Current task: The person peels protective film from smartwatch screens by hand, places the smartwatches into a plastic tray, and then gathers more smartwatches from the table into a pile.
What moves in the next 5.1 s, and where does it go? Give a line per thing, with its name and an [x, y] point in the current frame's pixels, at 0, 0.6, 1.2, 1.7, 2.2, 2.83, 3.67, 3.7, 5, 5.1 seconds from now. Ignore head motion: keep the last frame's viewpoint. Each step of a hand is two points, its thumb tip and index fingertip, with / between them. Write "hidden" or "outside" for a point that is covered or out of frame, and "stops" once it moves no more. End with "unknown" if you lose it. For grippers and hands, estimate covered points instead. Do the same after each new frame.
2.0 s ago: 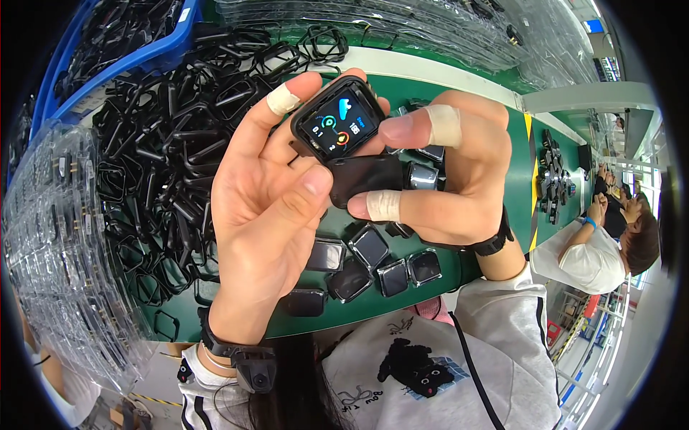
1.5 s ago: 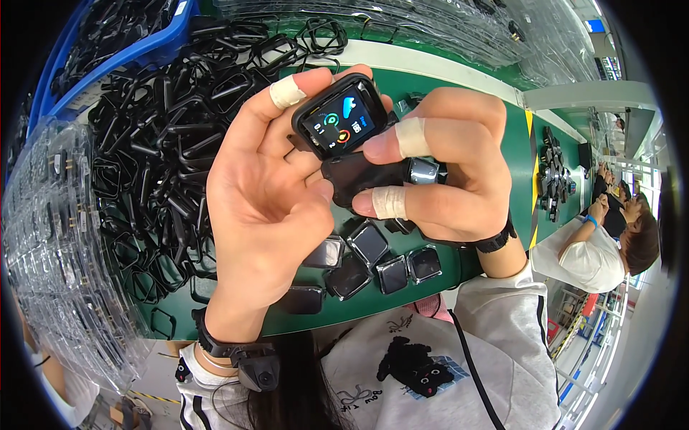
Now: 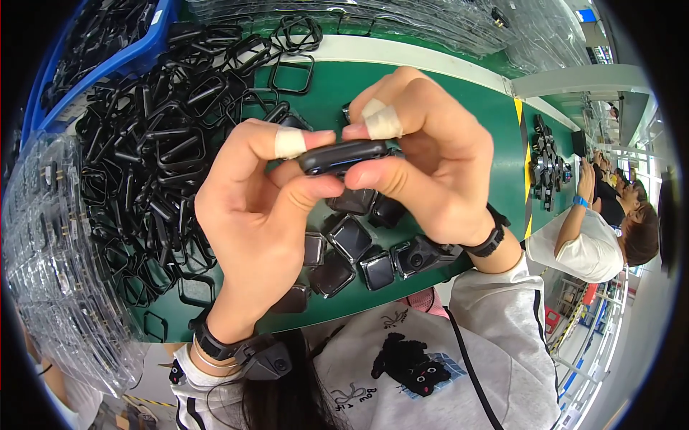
smartwatch with black frame: [344, 157] [340, 137] [430, 164] [395, 256] hidden hidden hidden hidden hidden hidden
black smartwatch: [377, 271] [377, 271] [377, 271] [377, 271] [377, 271] [377, 271] [393, 278] [392, 276] hidden hidden
black smartwatch: [331, 275] [331, 275] [331, 275] [325, 269] [313, 292] [354, 302] hidden hidden hidden hidden
black smartwatch: hidden hidden hidden [423, 201] [412, 220] hidden hidden hidden hidden hidden
black smartwatch: hidden hidden hidden [461, 201] [461, 201] [468, 202] [413, 247] [413, 243] hidden hidden
left hand: [333, 175]/[318, 140] [339, 168]/[315, 117] [329, 245]/[293, 188] [333, 269]/[305, 233] [321, 281]/[302, 274] [356, 296]/[355, 280] [365, 270]/[381, 245] [363, 268]/[380, 242] [32, 279]/[24, 270] [36, 300]/[26, 289]
right hand: [351, 180]/[360, 133] [338, 158]/[340, 114] [430, 172]/[403, 132] [387, 273]/[387, 247] [427, 237]/[435, 214] [477, 218]/[479, 199] [420, 260]/[411, 244] [419, 257]/[412, 240] [37, 232]/[23, 207] [35, 227]/[22, 200]

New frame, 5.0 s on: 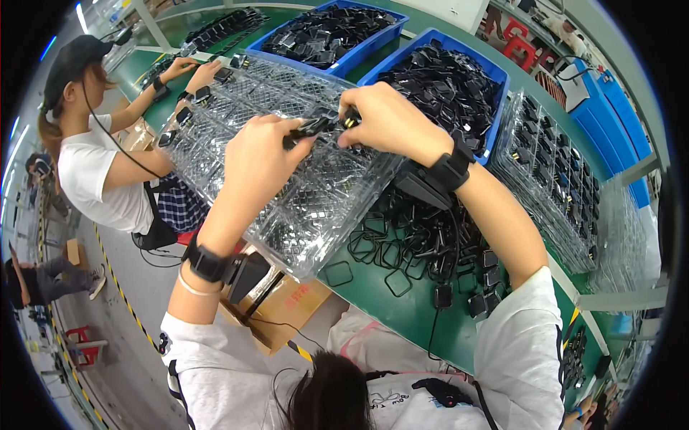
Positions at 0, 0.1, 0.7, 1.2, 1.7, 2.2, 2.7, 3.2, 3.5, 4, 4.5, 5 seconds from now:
left hand: [305, 140]/[297, 125] [291, 150]/[285, 132] [278, 171]/[239, 196] [338, 208]/[337, 190] [288, 240]/[331, 200] [326, 238]/[333, 190] [292, 225]/[304, 189] [309, 168]/[324, 156] [287, 157]/[306, 144] [469, 321]/[490, 287] [466, 316]/[474, 302] [482, 326]/[499, 313]
right hand: [345, 138]/[351, 114] [345, 134]/[354, 110] [345, 108]/[384, 90] [366, 104]/[386, 106] [323, 153]/[331, 144] [351, 142]/[346, 123] [360, 181]/[371, 172] [515, 334]/[521, 320] [536, 333]/[544, 322] [518, 333]/[535, 319] [509, 334]/[527, 319] [528, 317]/[538, 304]

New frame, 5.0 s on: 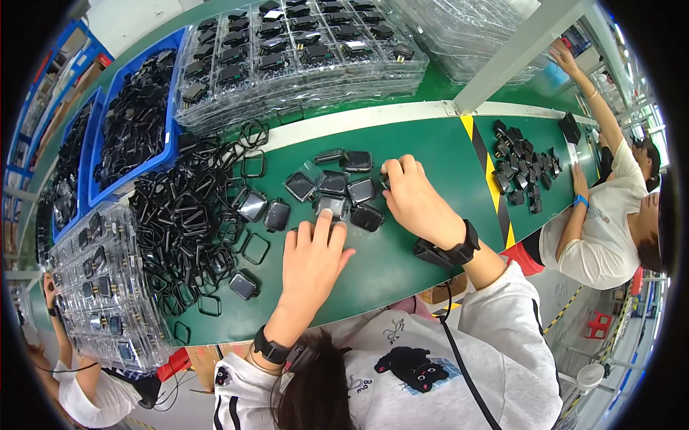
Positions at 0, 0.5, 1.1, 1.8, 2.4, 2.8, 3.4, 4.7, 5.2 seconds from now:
black smartwatch: [243, 285] [243, 285] [243, 285] [243, 285] [243, 285] [243, 285] [243, 285] [243, 285] [227, 269]
left hand: [342, 252]/[339, 229] [339, 220]/[334, 192] [329, 241]/[309, 214] [118, 346]/[105, 347] [82, 291]/[81, 311] [76, 291]/[67, 296] [91, 314]/[73, 308] [188, 310]/[177, 292] [253, 291]/[244, 273]
right hand: [391, 191]/[387, 170] [377, 236]/[359, 217] [371, 207]/[355, 182] [85, 267]/[71, 255] [71, 258]/[63, 241] [78, 284]/[65, 265] [73, 295]/[70, 279] [331, 187]/[317, 149] [344, 206]/[329, 175]

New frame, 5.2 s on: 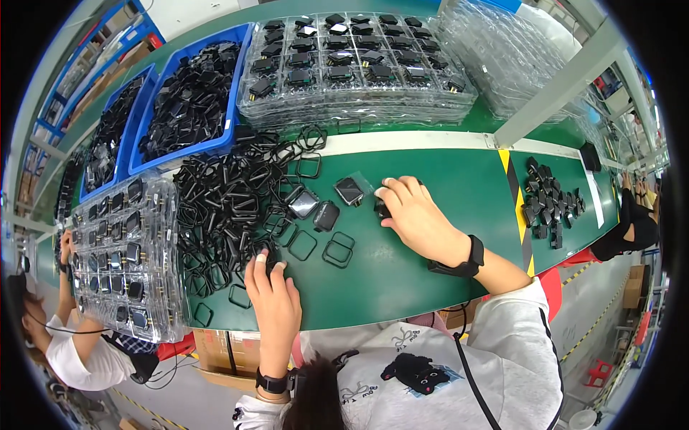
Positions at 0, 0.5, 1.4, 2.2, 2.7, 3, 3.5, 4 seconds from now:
left hand: [287, 283]/[282, 264] [279, 282]/[288, 263] [314, 204]/[311, 194] [98, 308]/[91, 318] [118, 299]/[112, 312] [105, 293]/[101, 313] [81, 291]/[76, 298] [92, 300]/[82, 289]
right hand: [387, 217]/[380, 186] [391, 220]/[380, 201] [349, 198]/[341, 178] [116, 278]/[99, 264] [92, 261]/[83, 248] [92, 242]/[86, 228] [80, 244]/[77, 231] [94, 280]/[94, 276]

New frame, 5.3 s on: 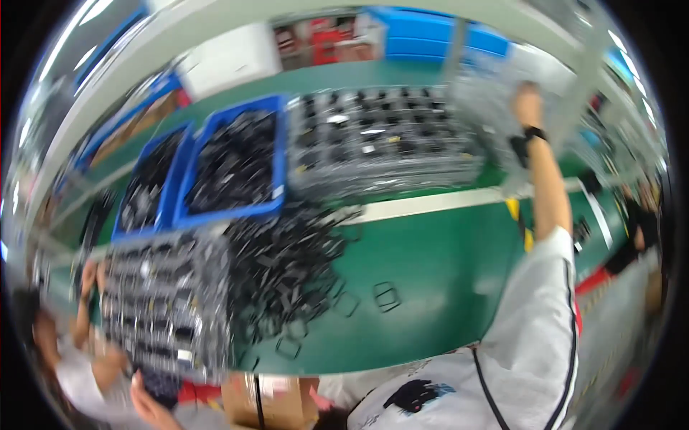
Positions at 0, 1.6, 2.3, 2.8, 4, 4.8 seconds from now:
pile of black smartwatches: hidden [553, 231] [553, 231] [553, 231] [538, 241] [548, 245]
clear plastic tray: [511, 91] [177, 294] stops
left hand: [137, 385]/[133, 376] [156, 377]/[137, 377] [436, 359]/[445, 359] [402, 375]/[414, 382] [548, 223]/[548, 196] [550, 242]/[550, 217]
right hand: [513, 88]/[513, 86] [506, 311]/[494, 294] [458, 372]/[459, 358] [466, 416]/[467, 420] [563, 228]/[565, 215] [561, 245]/[567, 228]

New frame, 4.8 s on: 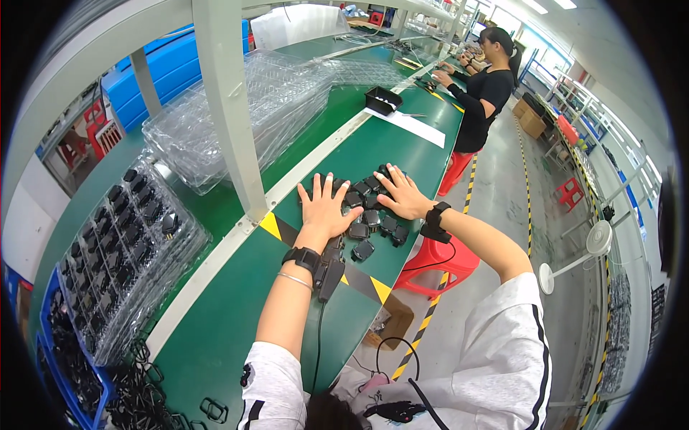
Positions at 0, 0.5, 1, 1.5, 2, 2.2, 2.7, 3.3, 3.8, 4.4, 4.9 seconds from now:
pile of black smartwatches: [363, 210] [359, 213] [346, 230] [319, 251] [292, 272] [280, 279] [237, 327] [238, 347] [232, 351] stops
left hand: [360, 210]/[345, 183] [356, 214]/[342, 188] [336, 225]/[326, 201] [308, 246]/[295, 220] [276, 266]/[264, 240] [262, 278]/[249, 252] [214, 322]/[200, 295] [224, 341]/[204, 312] [222, 345]/[206, 315] [278, 258]/[264, 228] [315, 330]/[309, 295]
right hand: [378, 199]/[376, 175] [373, 202]/[375, 175] [359, 215]/[359, 188] [332, 237]/[329, 208] unknown

